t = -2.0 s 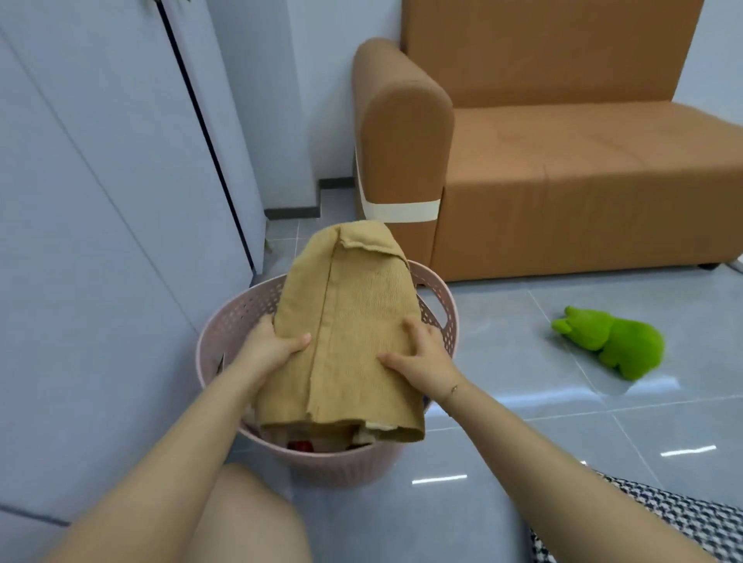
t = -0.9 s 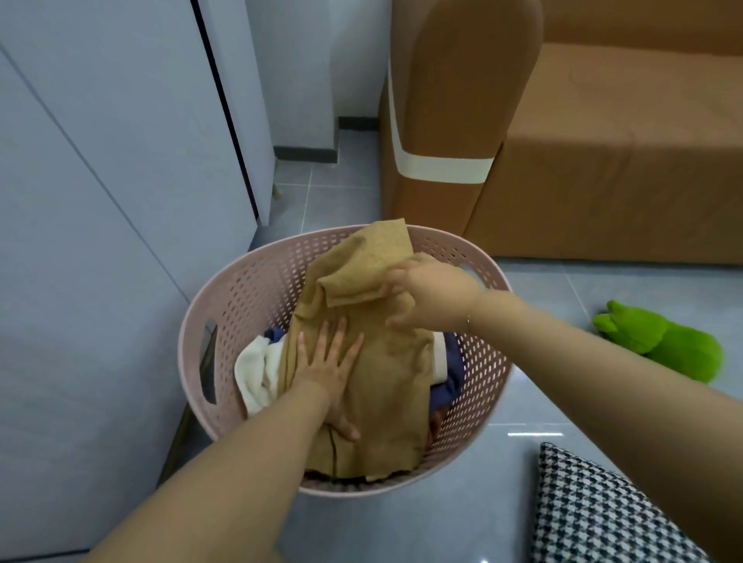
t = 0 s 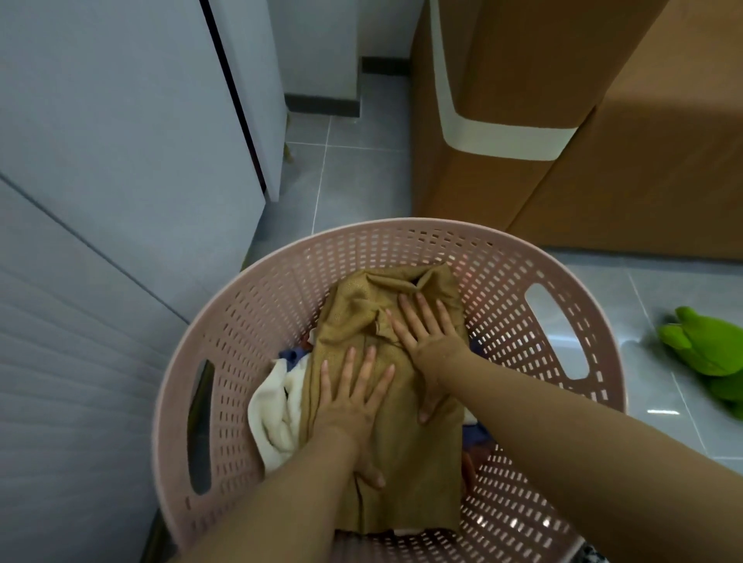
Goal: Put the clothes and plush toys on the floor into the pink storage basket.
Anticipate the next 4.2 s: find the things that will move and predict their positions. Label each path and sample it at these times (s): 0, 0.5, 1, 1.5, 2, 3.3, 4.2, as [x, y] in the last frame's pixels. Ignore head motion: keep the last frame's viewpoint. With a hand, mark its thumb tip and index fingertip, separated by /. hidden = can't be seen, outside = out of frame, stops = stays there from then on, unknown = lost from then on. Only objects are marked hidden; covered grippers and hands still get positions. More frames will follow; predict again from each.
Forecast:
folded tan garment: [392, 392] [399, 394] [418, 314] stops
pink plush bear: hidden hidden hidden [543, 337] [445, 286] [509, 372] [741, 521]
green plush frog: [711, 352] [711, 352] [711, 352] [711, 352] [711, 352] [720, 353] outside
left hand: [383, 476]/[388, 361] [387, 475]/[390, 353] [578, 397]/[588, 369] [607, 429]/[609, 405] [498, 324]/[501, 277] [532, 411]/[558, 394] outside
right hand: [420, 409]/[391, 304] [431, 388]/[404, 322] [692, 446]/[677, 382] [697, 494]/[675, 456] [566, 472]/[558, 447] [708, 369]/outside outside

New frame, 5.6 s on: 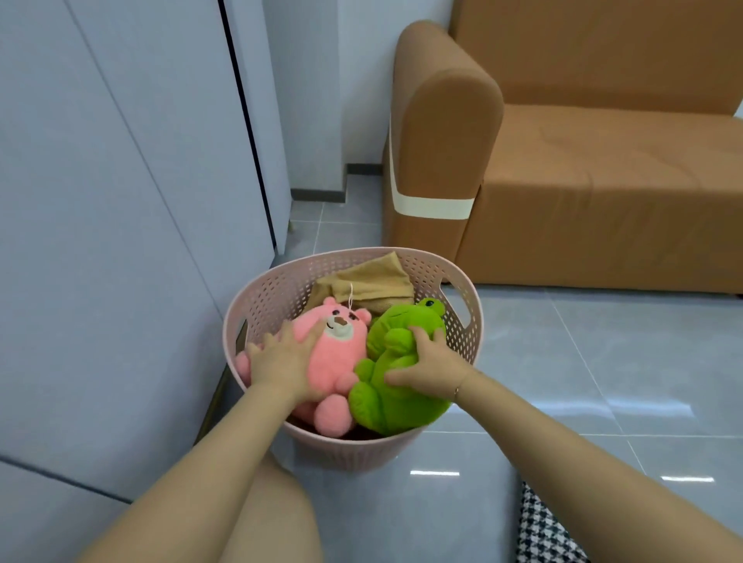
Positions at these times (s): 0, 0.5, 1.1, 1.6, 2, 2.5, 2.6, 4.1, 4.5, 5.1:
pink plush bear: [323, 360] [324, 362] [321, 361] [317, 501] outside stops
green plush frog: [401, 366] [400, 361] [396, 359] [418, 503] hidden hidden hidden hidden hidden hidden
pink perforated storage basket: [353, 354] [353, 354] [353, 354] [353, 354] [353, 354] outside outside hidden hidden outside
left hand: [334, 390]/[325, 318] [339, 383]/[312, 319] [339, 390]/[315, 324] [348, 557]/[312, 452] outside outside outside unknown
right hand: [380, 376]/[408, 323] [390, 387]/[401, 339] [388, 366]/[397, 332] [427, 558]/[433, 488] outside outside outside unknown

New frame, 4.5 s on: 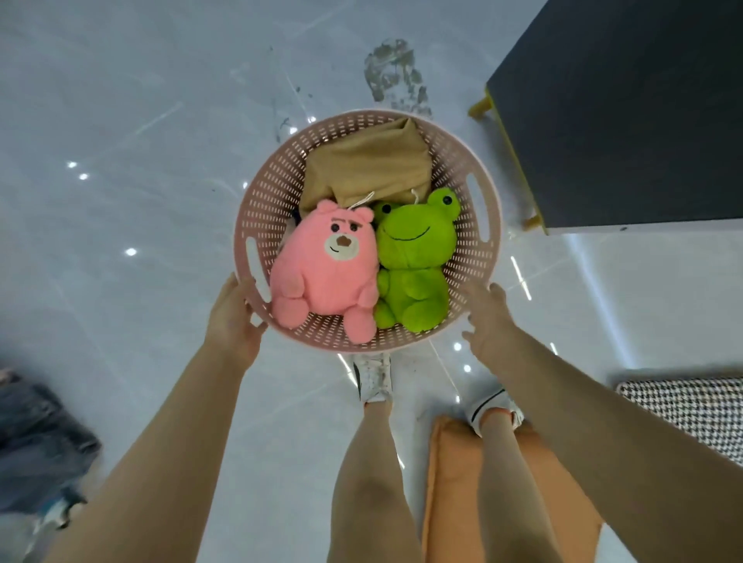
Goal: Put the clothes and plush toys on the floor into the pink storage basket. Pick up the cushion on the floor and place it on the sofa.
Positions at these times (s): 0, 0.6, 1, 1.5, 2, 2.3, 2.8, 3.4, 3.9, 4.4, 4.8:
pink perforated storage basket: [367, 230] [392, 175] [379, 173] [379, 173] [379, 173] hidden hidden hidden hidden hidden hidden
houndstooth cushion: [687, 412] [687, 412] [687, 412] [687, 412] [687, 412] [687, 412] [635, 431] outside outside outside hidden
large brown cushion: [511, 493] [511, 493] [511, 493] [511, 493] [511, 493] [511, 493] [509, 501] outside outside outside hidden
left hand: [256, 276]/[258, 270] [301, 241]/[310, 235] [357, 268]/[357, 247] outside outside [729, 491]/[718, 481] [661, 423]/[630, 383] outside outside unknown
right hand: [457, 284]/[485, 281] [470, 256]/[486, 246] [549, 285]/[532, 280] outside/[719, 425] outside/[742, 547] [670, 533]/[657, 520] [588, 437]/[599, 444] outside outside unknown

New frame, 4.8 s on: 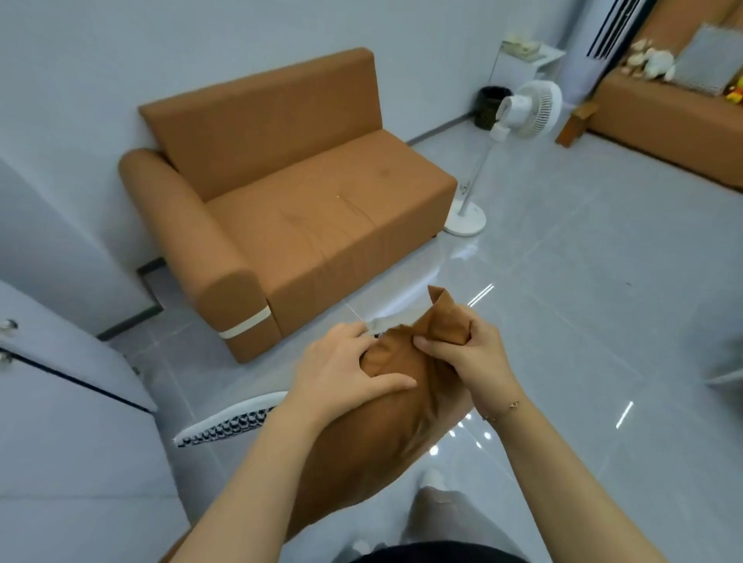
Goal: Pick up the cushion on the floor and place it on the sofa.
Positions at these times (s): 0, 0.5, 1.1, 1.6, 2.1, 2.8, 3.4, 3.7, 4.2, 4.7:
houndstooth cushion: [250, 416] [260, 312] [363, 91] [320, 56] [265, 98] [226, 101] [218, 112] [213, 117] [219, 144] [207, 146]
large brown cushion: [371, 435] [357, 300] [341, 140] [304, 95] [301, 125] [289, 128] [288, 126] [280, 129] [286, 133] [280, 113]
left hand: [415, 379]/[384, 364] [369, 209]/[354, 231] [323, 67]/[316, 64] [272, 43]/[268, 47] [247, 105]/[245, 115] [229, 77]/[228, 76] [215, 105]/[210, 104] [229, 109]/[214, 107] [233, 121]/[222, 117] [212, 123]/[201, 120]
right hand: [414, 344]/[421, 320] [392, 229]/[382, 208] [343, 79]/[354, 80] [291, 36]/[303, 39] [282, 104]/[266, 99] [273, 97]/[270, 93] [273, 93]/[266, 92] [264, 97]/[257, 96] [264, 107]/[258, 104] [253, 80]/[243, 76]

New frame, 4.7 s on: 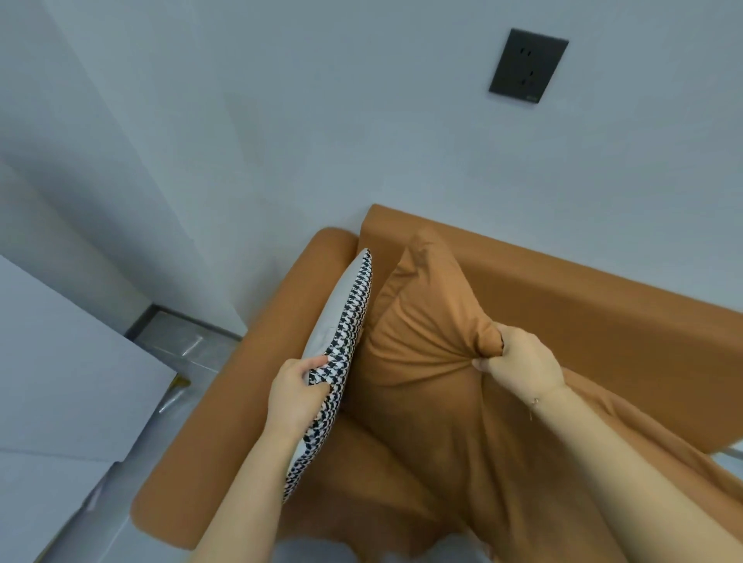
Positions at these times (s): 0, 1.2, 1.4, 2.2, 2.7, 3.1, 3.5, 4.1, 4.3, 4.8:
houndstooth cushion: [331, 360] [301, 410] [302, 418] [412, 367] [425, 374] [418, 364] [407, 366] stops
large brown cushion: [488, 412] [467, 332] [466, 329] [497, 318] stops
left hand: [326, 382]/[328, 353] [303, 422]/[330, 382] [307, 427]/[332, 385] [402, 326]/[431, 322] [434, 331]/[443, 316] [436, 329]/[398, 323] [449, 324]/[401, 319] [427, 401]/[420, 390] [404, 410]/[401, 395] outside/[448, 535]
right hand: [475, 365]/[472, 336] [439, 277]/[445, 248] [442, 279]/[448, 244] [520, 330]/[498, 318] [481, 339]/[466, 320] [473, 320]/[465, 305] [475, 344]/[469, 307] [465, 385]/[447, 372] [450, 404]/[434, 390] outside/[498, 547]

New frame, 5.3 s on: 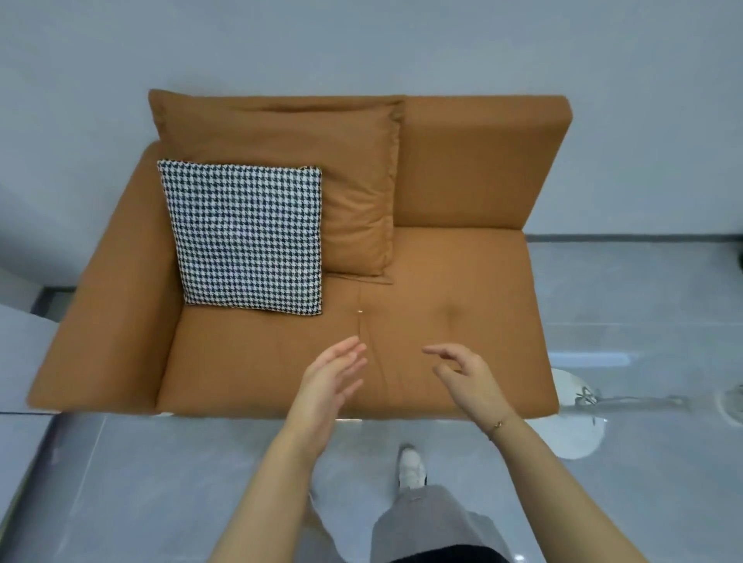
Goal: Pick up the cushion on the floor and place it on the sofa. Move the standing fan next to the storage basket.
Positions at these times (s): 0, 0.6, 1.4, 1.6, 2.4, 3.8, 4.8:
white standing fan: [644, 404] [644, 404] [644, 404] [644, 404] [691, 430] outside outside
left hand: [357, 355]/[362, 338] [545, 458]/[552, 441] [694, 389]/[690, 384] [662, 378]/[656, 376] [659, 403]/[663, 413] outside outside
right hand: [436, 365]/[421, 351] [651, 507]/[629, 489] outside/[728, 355] [704, 359]/[700, 364] [670, 421]/[673, 433] outside outside

